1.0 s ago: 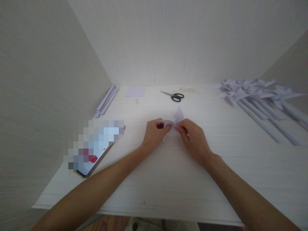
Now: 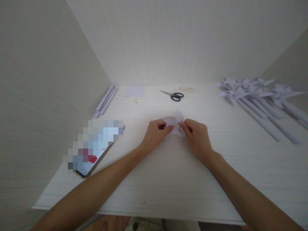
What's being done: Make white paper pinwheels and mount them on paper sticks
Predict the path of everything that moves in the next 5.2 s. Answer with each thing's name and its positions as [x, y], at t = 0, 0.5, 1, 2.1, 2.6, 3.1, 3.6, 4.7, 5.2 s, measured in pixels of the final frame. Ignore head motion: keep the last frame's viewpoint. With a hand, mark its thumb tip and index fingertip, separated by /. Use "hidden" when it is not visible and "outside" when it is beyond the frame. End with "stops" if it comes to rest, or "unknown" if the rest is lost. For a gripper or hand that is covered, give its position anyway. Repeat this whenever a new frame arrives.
right hand: [180, 123]/[187, 134] [180, 124]/[185, 133] [180, 123]/[184, 133] [181, 121]/[182, 130] [182, 121]/[182, 129] [181, 121]/[181, 129] [181, 121]/[181, 130] [180, 122]/[183, 132] [181, 125]/[184, 132]

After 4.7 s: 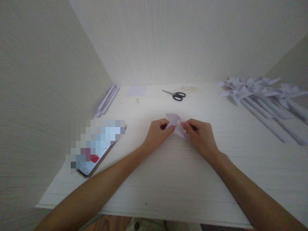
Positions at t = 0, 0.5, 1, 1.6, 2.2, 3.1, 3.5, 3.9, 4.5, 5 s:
left hand: [174, 127]/[174, 129] [175, 126]/[171, 131] [172, 125]/[173, 127] [173, 123]/[174, 125] [173, 126]/[174, 120] [173, 126]/[176, 125] [172, 126]/[175, 123] stops
right hand: [183, 123]/[185, 133] [184, 125]/[187, 132] [181, 128]/[183, 133] [181, 126]/[183, 129] [181, 127]/[183, 131] [179, 128]/[178, 131] [181, 129]/[178, 128] [181, 125]/[182, 128] stops

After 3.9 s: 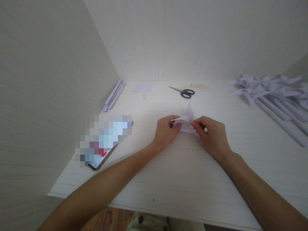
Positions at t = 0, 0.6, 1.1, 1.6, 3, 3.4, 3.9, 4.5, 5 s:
left hand: [180, 124]/[183, 120] [179, 123]/[184, 120] [180, 123]/[183, 120] [181, 123]/[184, 120] [181, 121]/[185, 122] [181, 124]/[181, 114] [181, 123]/[178, 113] stops

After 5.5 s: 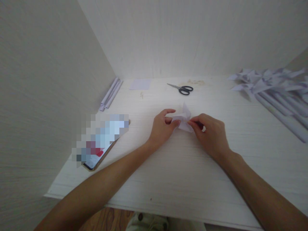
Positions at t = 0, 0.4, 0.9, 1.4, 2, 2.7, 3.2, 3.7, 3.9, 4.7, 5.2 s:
left hand: [180, 121]/[177, 112] [181, 122]/[178, 114] [182, 121]/[180, 114] [182, 120]/[184, 118] [180, 120]/[184, 118] [181, 121]/[183, 118] [180, 121]/[180, 118] stops

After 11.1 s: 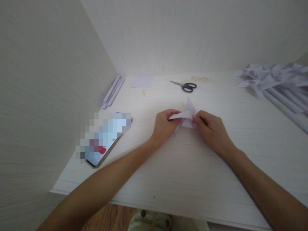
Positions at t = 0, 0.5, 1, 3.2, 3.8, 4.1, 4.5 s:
left hand: [183, 117]/[183, 114] [184, 118]/[184, 115] [183, 119]/[184, 115] [180, 115]/[182, 122] [182, 116]/[184, 118] [181, 116]/[184, 117] [180, 116]/[181, 122]

